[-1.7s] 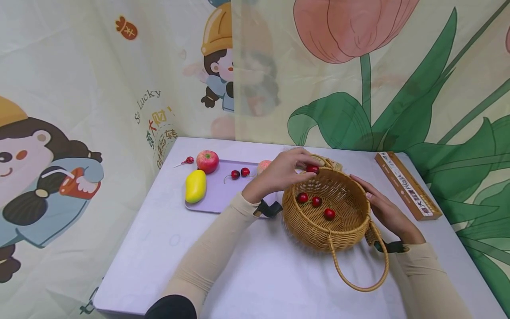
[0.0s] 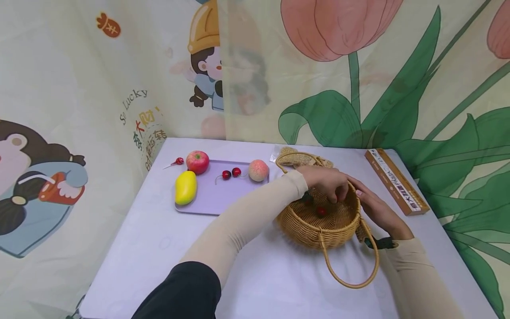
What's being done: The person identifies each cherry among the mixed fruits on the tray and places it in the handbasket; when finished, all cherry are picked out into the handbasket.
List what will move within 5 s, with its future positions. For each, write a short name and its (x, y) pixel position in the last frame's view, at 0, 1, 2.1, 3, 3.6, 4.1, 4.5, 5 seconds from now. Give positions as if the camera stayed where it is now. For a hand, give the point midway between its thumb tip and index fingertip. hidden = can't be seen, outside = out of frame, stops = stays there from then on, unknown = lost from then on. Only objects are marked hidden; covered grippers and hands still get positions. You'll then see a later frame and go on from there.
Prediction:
left hand: (338, 202) (324, 202) (336, 201) (269, 152) (230, 170) (227, 175) stops

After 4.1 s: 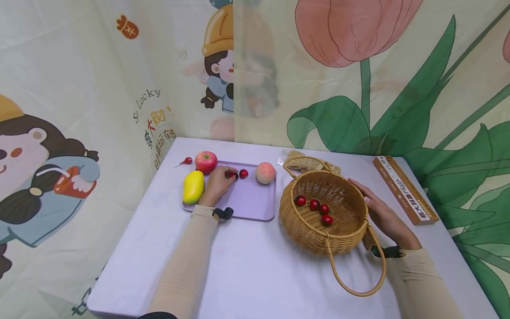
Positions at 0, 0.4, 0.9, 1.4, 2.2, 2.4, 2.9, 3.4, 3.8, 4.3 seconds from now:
dark red cherry: (234, 175) (235, 175) (237, 176) (244, 173) (281, 176) (293, 176) (323, 176) (339, 181) (346, 185) hidden
left hand: (235, 176) (235, 175) (236, 176) (242, 173) (279, 174) (292, 175) (324, 176) (343, 183) (348, 191) (346, 205)

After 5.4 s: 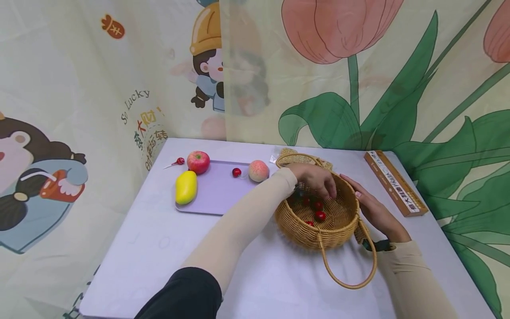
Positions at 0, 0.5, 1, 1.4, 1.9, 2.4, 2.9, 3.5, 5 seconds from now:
red cherry: (237, 172) (237, 172) (237, 172) (237, 172) (237, 172) (237, 172) (235, 172) (234, 173) (257, 164)
left hand: (331, 198) (333, 191) (295, 173) (242, 165) (232, 168) (235, 170) (237, 170) (235, 172) (257, 164)

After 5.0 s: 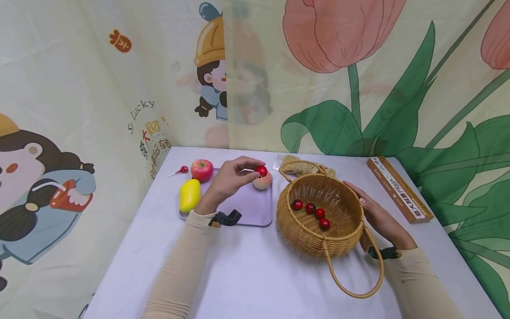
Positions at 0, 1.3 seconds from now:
red cherry: (261, 171) (331, 194)
left hand: (261, 171) (333, 195)

